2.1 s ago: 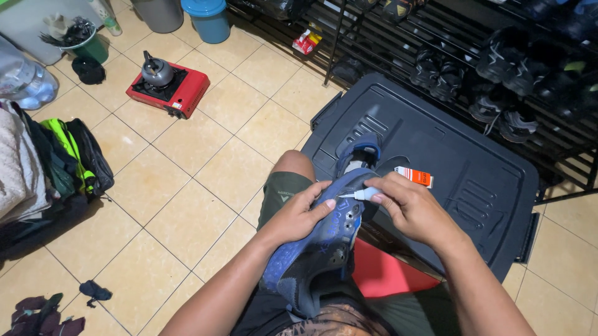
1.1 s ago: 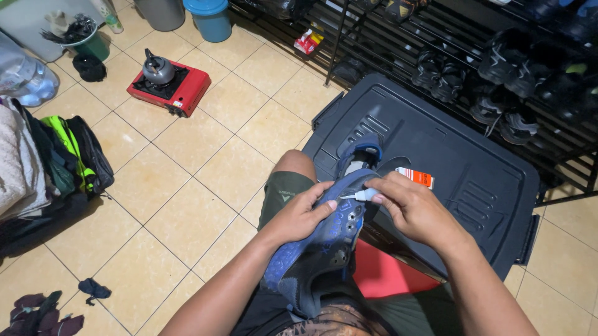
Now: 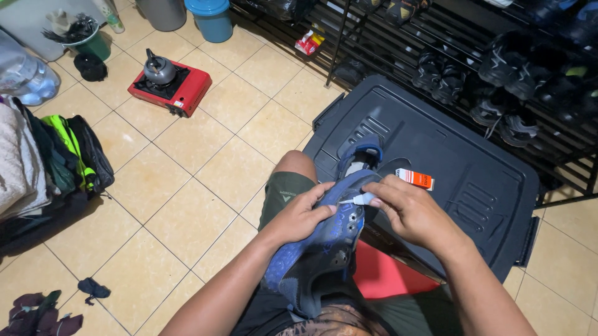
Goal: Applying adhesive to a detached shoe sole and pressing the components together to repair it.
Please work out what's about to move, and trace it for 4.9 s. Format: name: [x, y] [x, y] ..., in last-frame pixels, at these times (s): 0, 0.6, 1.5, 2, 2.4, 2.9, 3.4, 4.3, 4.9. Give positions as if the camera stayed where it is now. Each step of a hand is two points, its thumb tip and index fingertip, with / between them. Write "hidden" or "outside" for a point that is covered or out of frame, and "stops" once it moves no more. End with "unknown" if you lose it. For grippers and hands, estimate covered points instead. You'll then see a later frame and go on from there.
blue and gray sneaker: [317, 242] [317, 240] [325, 243] [331, 245] [331, 244] [330, 247] [330, 251] [335, 239] [339, 241]
small white glue bottle: [363, 199] [368, 197] [440, 216] [412, 226] [416, 224] [422, 226] stops
left hand: [335, 206]/[337, 183] [340, 223]/[337, 186] [340, 220]/[350, 200] [339, 223]/[351, 197] [337, 221]/[347, 195] [341, 222]/[349, 196] [346, 224]/[349, 191] [323, 215]/[341, 193] [327, 218]/[347, 189]
right hand: [372, 199]/[364, 191] [376, 199]/[366, 189] [433, 224]/[443, 207] [405, 228]/[416, 223] [408, 226]/[423, 219] [425, 232]/[431, 230] [357, 225]/[383, 210] [367, 236]/[348, 206] [379, 237]/[353, 204]

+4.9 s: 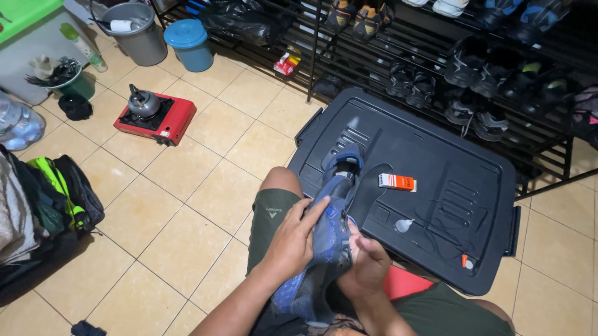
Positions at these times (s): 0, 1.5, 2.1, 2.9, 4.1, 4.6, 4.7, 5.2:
left hand: [311, 227]/[326, 197] [331, 223]/[320, 180] [334, 222]/[317, 186] stops
right hand: [360, 239]/[333, 211] [338, 216]/[347, 211] [342, 210]/[355, 217] [347, 213]/[354, 217] [346, 207]/[364, 201] [351, 208]/[365, 201] [359, 205]/[366, 201] [345, 213]/[364, 210]

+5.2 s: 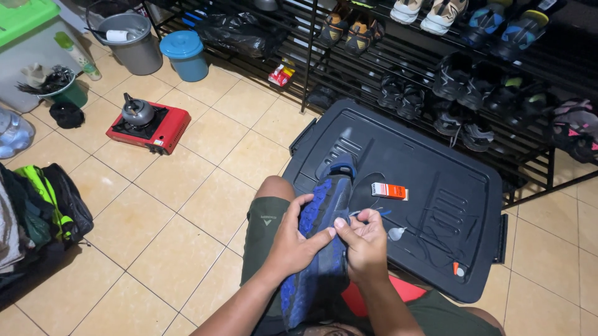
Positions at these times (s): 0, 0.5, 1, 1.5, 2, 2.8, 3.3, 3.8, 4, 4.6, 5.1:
left hand: [333, 229]/[314, 197] [331, 239]/[313, 197] [331, 239]/[313, 198] [331, 240]/[314, 198] [331, 239]/[314, 197] [317, 229]/[309, 196] [318, 230]/[310, 196] [319, 230]/[310, 195] [323, 232]/[310, 194] [319, 239]/[312, 194] [324, 216]/[316, 180]
right hand: [340, 222]/[359, 219] [341, 222]/[358, 219] [340, 230]/[357, 214] [339, 228]/[359, 218] [339, 227]/[357, 215] [334, 227]/[349, 212] [332, 225]/[348, 211] [331, 224]/[349, 212] [329, 225]/[347, 213] [328, 224]/[353, 214] [326, 231]/[349, 208]

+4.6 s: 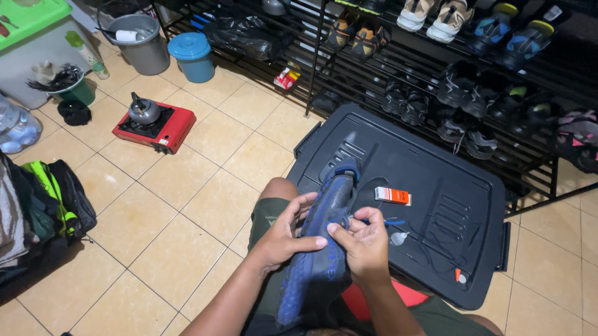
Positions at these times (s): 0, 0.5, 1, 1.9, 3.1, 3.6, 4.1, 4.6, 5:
blue and gray sneaker: [317, 255] [316, 251] [317, 251] [318, 252] [304, 251] [314, 248] [295, 221] [302, 237] [295, 231]
left hand: [324, 240]/[318, 196] [330, 217]/[322, 182] [331, 219]/[324, 184] [327, 213]/[320, 182] [312, 213]/[326, 215] [318, 274]/[306, 213] [297, 237]/[283, 198] [277, 260]/[305, 219] [280, 243]/[281, 219]
right hand: [333, 226]/[357, 217] [330, 233]/[354, 210] [333, 239]/[355, 211] [333, 232]/[354, 215] [335, 244]/[335, 205] [334, 241]/[335, 207] [337, 249]/[333, 236] [346, 230]/[349, 201] [340, 238]/[341, 209]

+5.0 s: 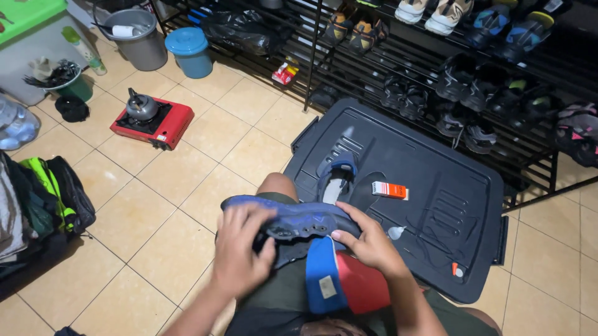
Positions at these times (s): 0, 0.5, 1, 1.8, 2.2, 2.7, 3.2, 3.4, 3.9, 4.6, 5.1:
blue and gray sneaker: [290, 226] [288, 226] [286, 226] [293, 230] [293, 230] [288, 227] [286, 212] [285, 208] [286, 210] [285, 219] [284, 220]
left hand: [274, 237]/[274, 213] [305, 224]/[306, 218] [307, 229]/[303, 216] [318, 237]/[312, 224] [317, 236]/[312, 224] [323, 233]/[322, 231] [328, 236]/[327, 218] [330, 236]/[328, 214] [324, 237]/[320, 213] [313, 229]/[313, 227] [310, 228]/[307, 227]
right hand: [335, 233]/[336, 203] [332, 239]/[336, 207] [330, 246]/[325, 222] [330, 224]/[330, 231] [330, 220]/[335, 231] [327, 223]/[328, 233] [341, 224]/[340, 233] [344, 225]/[342, 234] [344, 227]/[342, 232] [314, 257]/[320, 243] [319, 268]/[327, 258]

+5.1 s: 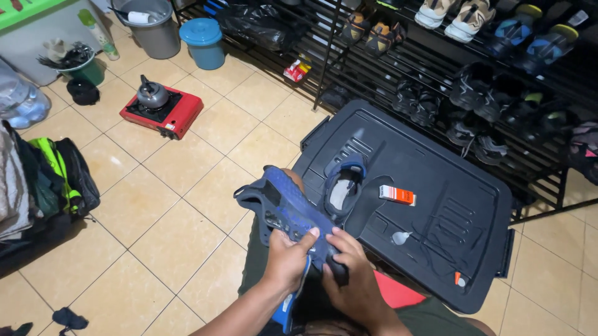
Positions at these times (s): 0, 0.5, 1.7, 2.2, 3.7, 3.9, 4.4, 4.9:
left hand: [317, 227]/[314, 226] [320, 226]/[317, 226] [306, 228]/[301, 229] [313, 231]/[311, 221] [319, 235]/[310, 222] [319, 236]/[309, 222] [317, 226]/[312, 227] [316, 227]/[304, 230]
right hand: [325, 268]/[335, 259] [324, 267]/[320, 265] [320, 269]/[330, 251] [330, 236]/[335, 225] [335, 232]/[346, 229] [338, 238]/[338, 231] [334, 271]/[319, 257] [328, 269]/[320, 259]

